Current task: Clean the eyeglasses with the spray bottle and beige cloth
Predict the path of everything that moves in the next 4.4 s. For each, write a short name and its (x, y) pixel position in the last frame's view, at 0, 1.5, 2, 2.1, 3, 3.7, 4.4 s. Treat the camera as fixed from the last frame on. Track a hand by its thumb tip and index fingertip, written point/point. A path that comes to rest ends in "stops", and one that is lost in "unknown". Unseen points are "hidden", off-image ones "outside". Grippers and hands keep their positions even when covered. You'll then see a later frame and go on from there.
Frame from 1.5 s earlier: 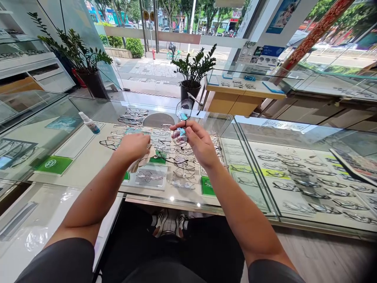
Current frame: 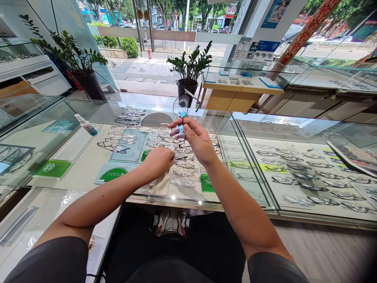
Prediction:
left hand: (172, 159)/(169, 162) (176, 153)/(176, 153) (171, 155)/(171, 156) (171, 155)/(171, 154) (169, 158)/(168, 158) (170, 148)/(168, 148) (168, 142)/(172, 137)

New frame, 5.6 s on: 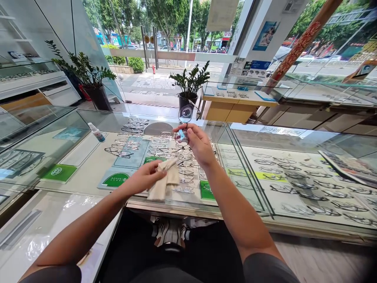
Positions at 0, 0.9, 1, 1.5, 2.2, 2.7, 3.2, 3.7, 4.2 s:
thin black-framed eyeglasses: (186, 126) (194, 121) (193, 122) (184, 127) (181, 129) (180, 130) (180, 129) (180, 129) (176, 130)
beige cleaning cloth: (164, 177) (174, 135) (175, 137) (176, 145) (174, 150) (172, 150) (173, 150) (174, 149) (170, 149)
left hand: (170, 174)/(168, 173) (171, 120)/(173, 125) (174, 125)/(176, 128) (173, 130)/(182, 131) (179, 142)/(183, 139) (180, 146)/(179, 144) (178, 140)/(179, 148) (182, 145)/(180, 145) (177, 135)/(177, 140)
right hand: (187, 128)/(179, 128) (197, 123)/(189, 123) (196, 123)/(189, 123) (184, 130)/(179, 130) (181, 133)/(176, 133) (179, 136)/(175, 135) (181, 134)/(177, 134) (180, 133)/(176, 134) (177, 135)/(167, 131)

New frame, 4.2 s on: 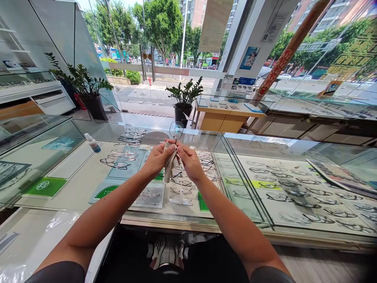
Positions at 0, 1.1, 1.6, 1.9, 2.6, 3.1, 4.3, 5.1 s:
thin black-framed eyeglasses: (176, 141) (181, 142) (180, 142) (180, 140) (172, 148) stops
beige cleaning cloth: (169, 160) (173, 158) (171, 160) (172, 158) (167, 152) stops
left hand: (177, 146)/(176, 151) (179, 149)/(182, 151) (183, 153)/(180, 153) (173, 141)/(176, 148) (165, 135)/(170, 137) (173, 145)/(171, 139) (175, 148)/(173, 144) (174, 145)/(173, 146)
right hand: (177, 146)/(167, 142) (181, 143)/(180, 145) (180, 144)/(179, 145) (185, 142)/(184, 143) (174, 150)/(175, 153) (174, 149)/(176, 153) (172, 151)/(176, 156) (172, 152)/(175, 156)

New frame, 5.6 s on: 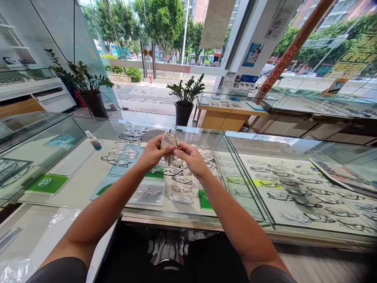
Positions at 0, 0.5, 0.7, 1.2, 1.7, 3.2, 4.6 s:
beige cleaning cloth: (168, 147) (167, 148) (167, 149) (168, 149) (168, 150) (160, 147) (163, 147)
left hand: (178, 149)/(175, 143) (169, 137)/(169, 144) (174, 146)/(173, 143) (174, 147)/(173, 145) (173, 144)/(173, 143) (170, 143)/(168, 145) (181, 156)/(172, 137)
right hand: (172, 150)/(174, 154) (172, 152)/(174, 155) (176, 150)/(178, 153) (177, 151)/(179, 154) (177, 150)/(177, 153) (187, 147)/(190, 150) (186, 152)/(187, 156)

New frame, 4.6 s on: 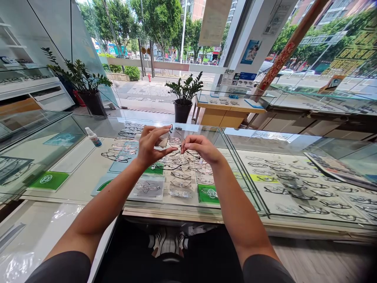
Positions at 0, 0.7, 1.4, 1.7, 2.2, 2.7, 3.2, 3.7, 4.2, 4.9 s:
thin black-framed eyeglasses: (176, 139) (175, 141) (176, 133) (184, 84) (182, 81) (183, 79) (182, 79) (183, 77) (181, 78) (181, 81)
beige cleaning cloth: (161, 141) (161, 141) (148, 135) (134, 96) (139, 93) (142, 92) (143, 93) (143, 92) (144, 95) (144, 96)
left hand: (179, 150)/(170, 131) (177, 151)/(167, 137) (171, 137)/(151, 124) (177, 105)/(137, 70) (176, 98)/(145, 75) (180, 95)/(146, 81) (181, 94)/(146, 80) (181, 94)/(147, 77) (180, 95)/(147, 74) (181, 97)/(144, 75)
right hand: (184, 146)/(185, 150) (183, 144)/(184, 151) (182, 143)/(188, 120) (194, 104)/(220, 51) (192, 97)/(207, 71) (193, 97)/(207, 71) (194, 99)/(206, 72) (196, 99)/(211, 73) (197, 98)/(206, 74) (195, 100)/(201, 78)

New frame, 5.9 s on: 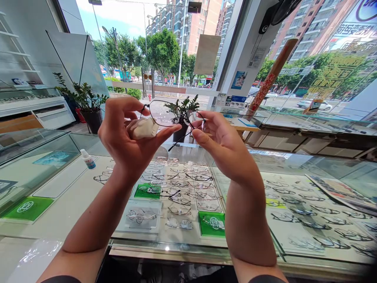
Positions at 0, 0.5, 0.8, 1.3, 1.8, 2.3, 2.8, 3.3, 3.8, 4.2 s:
thin black-framed eyeglasses: (178, 116) (182, 106) (182, 104) (185, 109) (181, 107) (177, 107) (178, 104) (176, 102) (178, 106) (179, 107)
beige cleaning cloth: (143, 128) (143, 126) (144, 124) (151, 124) (148, 123) (149, 132) stops
left hand: (178, 127)/(144, 109) (179, 123)/(140, 94) (173, 121)/(145, 96) (177, 123)/(162, 106) (173, 119)/(154, 99) (175, 127)/(144, 98) (170, 123)/(138, 93) (175, 124)/(141, 90) (177, 123)/(139, 90) (176, 124)/(143, 92)
right hand: (192, 131)/(193, 116) (193, 129)/(206, 103) (198, 125)/(209, 95) (190, 127)/(203, 96) (193, 124)/(205, 97) (207, 115)/(203, 101) (214, 113)/(209, 103) (212, 115)/(209, 108) (218, 113)/(212, 106) (218, 116)/(215, 106)

